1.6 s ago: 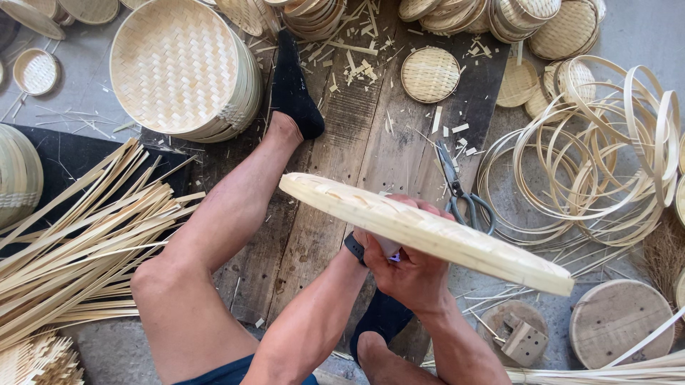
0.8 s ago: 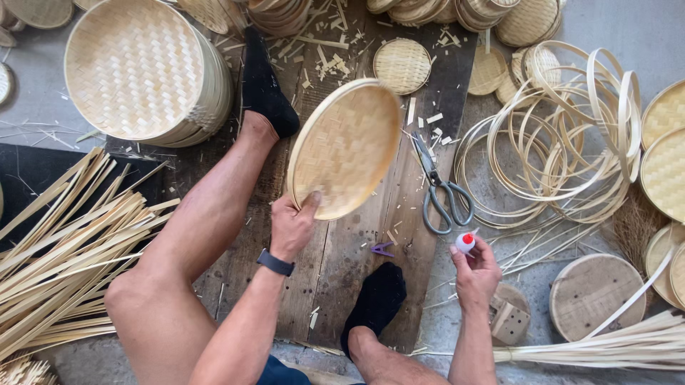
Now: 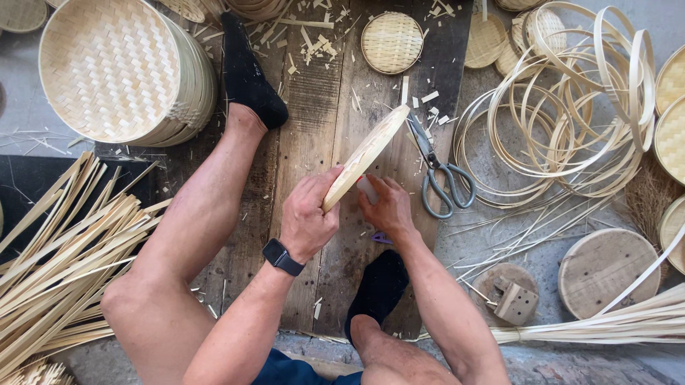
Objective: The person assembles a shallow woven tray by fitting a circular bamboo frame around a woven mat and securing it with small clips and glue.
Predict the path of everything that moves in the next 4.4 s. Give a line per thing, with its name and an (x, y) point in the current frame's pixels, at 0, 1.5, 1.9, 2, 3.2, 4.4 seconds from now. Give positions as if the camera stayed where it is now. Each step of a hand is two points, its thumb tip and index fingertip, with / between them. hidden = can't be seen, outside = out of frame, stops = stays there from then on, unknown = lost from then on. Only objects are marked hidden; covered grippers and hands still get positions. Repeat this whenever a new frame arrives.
round woven bamboo tray: (366, 157) (328, 172) (364, 194) (359, 206) outside outside
round woven bamboo tray: (109, 70) (109, 70) (109, 70) (109, 70) hidden (151, 43)
small glue bottle with red cap: (367, 189) (482, 231) (502, 225) stops
small purple clip: (381, 238) (381, 238) (381, 238) (381, 238) (381, 238) (405, 219)
left hand: (332, 196)/(340, 167) (271, 182)/(285, 177) (306, 222)/(315, 199) (310, 234)/(321, 209) (281, 77)/(271, 55) (284, 62)/(276, 40)
right hand: (361, 193)/(368, 174) (473, 240)/(497, 243) (425, 223)/(447, 190) (407, 226)/(413, 192) outside (399, 220)/(403, 211)

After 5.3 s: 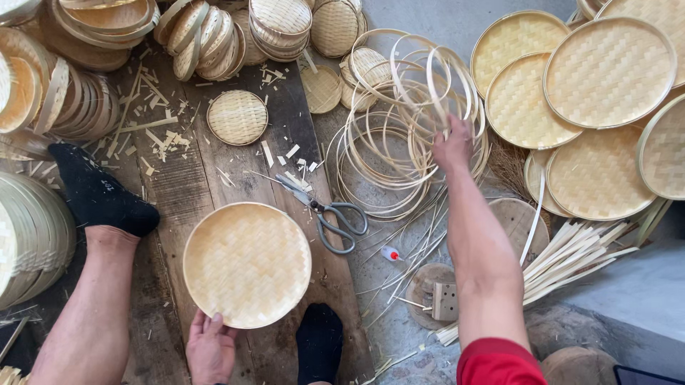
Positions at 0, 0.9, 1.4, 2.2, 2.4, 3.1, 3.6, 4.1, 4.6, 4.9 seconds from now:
round woven bamboo tray: (247, 265) (272, 288) (272, 288) (270, 294) (269, 294) (260, 293) (262, 291) (267, 289) (262, 286) (262, 281)
small purple clip: hidden hidden (310, 275) (289, 258) (290, 259) (250, 241) (234, 238) stops
thin bamboo hoop frame: (449, 94) (253, 293) (267, 302) (265, 300) (266, 299) (255, 295) (256, 293) (262, 293) (257, 288) (256, 283)
left hand: (218, 317)/(206, 304) (195, 282)/(192, 259) (225, 284)/(199, 262) (237, 252)/(238, 243) (237, 250)/(239, 243) (237, 242)/(238, 238) (236, 241)/(237, 238) (250, 370)/(239, 348) (247, 352)/(234, 350) (245, 346)/(234, 344)
right hand: (441, 138)/(450, 120) (334, 309)/(319, 300) (314, 265)/(309, 253) (297, 251)/(293, 245) (296, 250)/(293, 245) (268, 243)/(266, 228) (253, 244)/(247, 226) (294, 351)/(289, 341) (288, 345)/(288, 336) (291, 334)/(288, 330)

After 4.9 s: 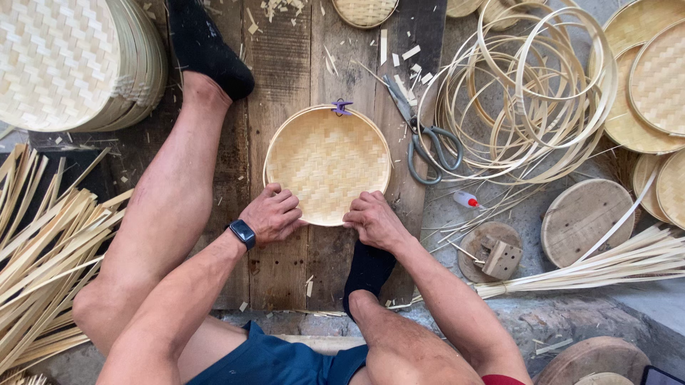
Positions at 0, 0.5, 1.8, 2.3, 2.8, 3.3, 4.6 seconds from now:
round woven bamboo tray: (327, 166) (324, 160) (329, 152) (335, 161) (331, 163) stops
thin bamboo hoop frame: (327, 166) (323, 160) (327, 151) (332, 160) stops
left hand: (304, 221)/(293, 216) (301, 222)/(289, 211) (311, 213)/(302, 201) (318, 223)/(303, 212) stops
right hand: (350, 226)/(347, 221) (339, 227)/(339, 211) (347, 215)/(343, 210) (382, 156)/(393, 146) (325, 94)/(350, 102) (298, 107)/(321, 99) (312, 140)/(310, 103)

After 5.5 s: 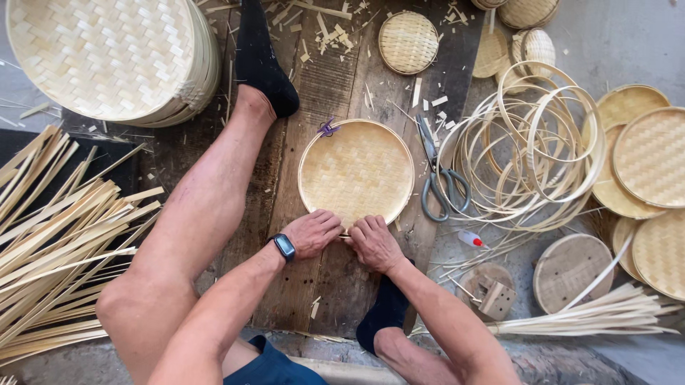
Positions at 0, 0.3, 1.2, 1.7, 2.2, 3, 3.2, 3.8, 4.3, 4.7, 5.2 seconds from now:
left hand: (332, 237)/(335, 227) (335, 238)/(328, 229) (333, 228)/(329, 223) (336, 230)/(328, 221) (336, 233)/(328, 225) (332, 235)/(336, 227) (329, 234)/(334, 226) (322, 235)/(326, 225) (321, 231)/(321, 224) (318, 229)/(319, 223) (324, 232)/(322, 226)
right hand: (345, 242)/(350, 232) (347, 238)/(353, 234) (367, 239)/(366, 232) (367, 242)/(370, 227) (375, 240)/(374, 234) (360, 239)/(361, 236) (357, 240)/(364, 232) (338, 241)/(343, 229) (341, 240)/(340, 233) (341, 236)/(342, 232) (342, 234)/(344, 228)

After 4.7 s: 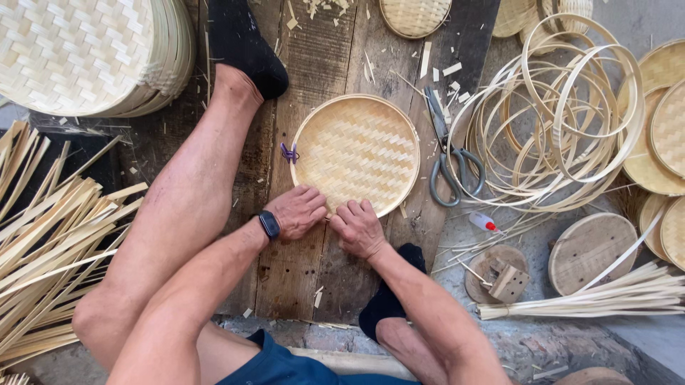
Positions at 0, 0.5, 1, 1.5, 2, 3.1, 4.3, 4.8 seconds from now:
left hand: (314, 217)/(315, 210) (320, 220)/(318, 214) (336, 229)/(329, 222) (341, 230)/(331, 223) (340, 226)/(330, 223) (324, 227)/(319, 224) (325, 226)/(334, 207) (312, 221)/(324, 212)
right hand: (338, 226)/(339, 222) (340, 224)/(341, 218) (333, 109)/(363, 107) (387, 111)/(404, 119) (413, 165)/(427, 166) (348, 234)/(351, 230) (350, 232)/(349, 216) (331, 228)/(333, 226)

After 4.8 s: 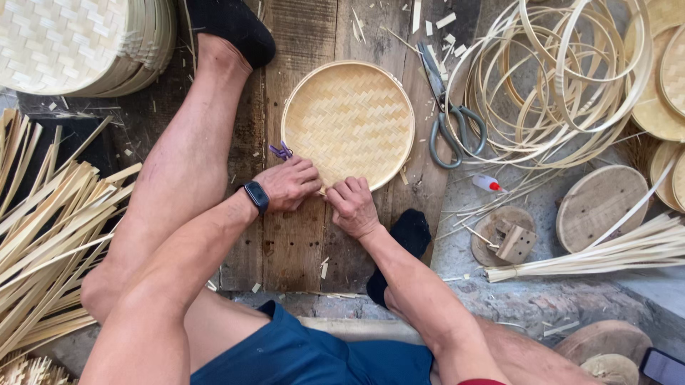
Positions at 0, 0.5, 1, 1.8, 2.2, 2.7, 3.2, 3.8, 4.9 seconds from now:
round woven bamboo tray: (348, 127) (345, 132) (344, 128) (345, 124) (344, 124) (345, 125) (345, 122) (346, 122) (354, 155)
thin bamboo hoop frame: (348, 127) (345, 132) (344, 128) (345, 124) (344, 124) (345, 125) (345, 123) (346, 122) (354, 155)
left hand: (308, 192)/(319, 182) (313, 195)/(314, 189) (298, 192)/(314, 182) (297, 185)/(318, 178) (304, 182)/(329, 169) (305, 181)/(321, 171) (307, 177)/(313, 176) (312, 186)/(326, 183) (340, 206)/(343, 174)
right hand: (327, 197)/(329, 195) (325, 196)/(331, 195) (324, 193)/(328, 192) (328, 188)/(329, 186) (330, 188)/(329, 185) (328, 188)/(329, 183) (336, 195)/(338, 189) (345, 192)/(350, 188) (350, 211)/(357, 198)

